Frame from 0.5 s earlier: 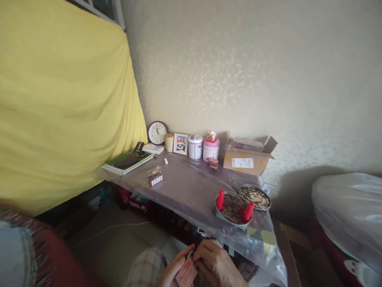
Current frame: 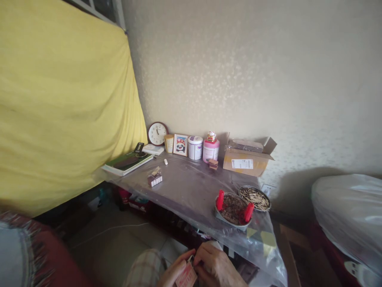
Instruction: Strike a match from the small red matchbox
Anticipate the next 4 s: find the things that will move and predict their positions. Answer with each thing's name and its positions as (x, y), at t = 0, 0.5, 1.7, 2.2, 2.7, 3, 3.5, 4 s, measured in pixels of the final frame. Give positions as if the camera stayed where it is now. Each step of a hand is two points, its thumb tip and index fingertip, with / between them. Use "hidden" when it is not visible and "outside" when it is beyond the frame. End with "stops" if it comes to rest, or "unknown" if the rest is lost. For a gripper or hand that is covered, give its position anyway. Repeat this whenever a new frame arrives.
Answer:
small red matchbox: hidden hidden (182, 270) (183, 260) (192, 252) (195, 253) (198, 242) (205, 234)
wooden matchstick: hidden hidden (190, 256) (189, 247) (198, 239) (202, 236) (209, 235) hidden
right hand: (198, 264)/(195, 269) (206, 262)/(201, 266) (198, 261)/(195, 268) (187, 278)/(192, 251) (194, 268)/(197, 245) (210, 255)/(208, 242) (221, 242)/(217, 237) (219, 245)/(212, 241)

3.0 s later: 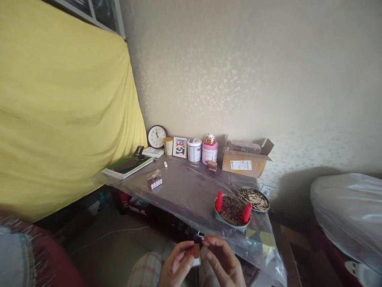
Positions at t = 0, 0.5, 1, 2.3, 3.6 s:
small red matchbox: (194, 254) (197, 243) (203, 235) (219, 243) (234, 261)
wooden matchstick: (201, 237) (208, 235) hidden (261, 225) (285, 230)
left hand: (190, 253)/(193, 244) (195, 244)/(194, 236) (201, 238)/(201, 231) (215, 242)/(216, 239) (226, 261)/(227, 257)
right hand: (209, 255)/(207, 243) (219, 242)/(216, 238) (217, 245)/(210, 241) (268, 235)/(265, 233) (293, 240)/(287, 238)

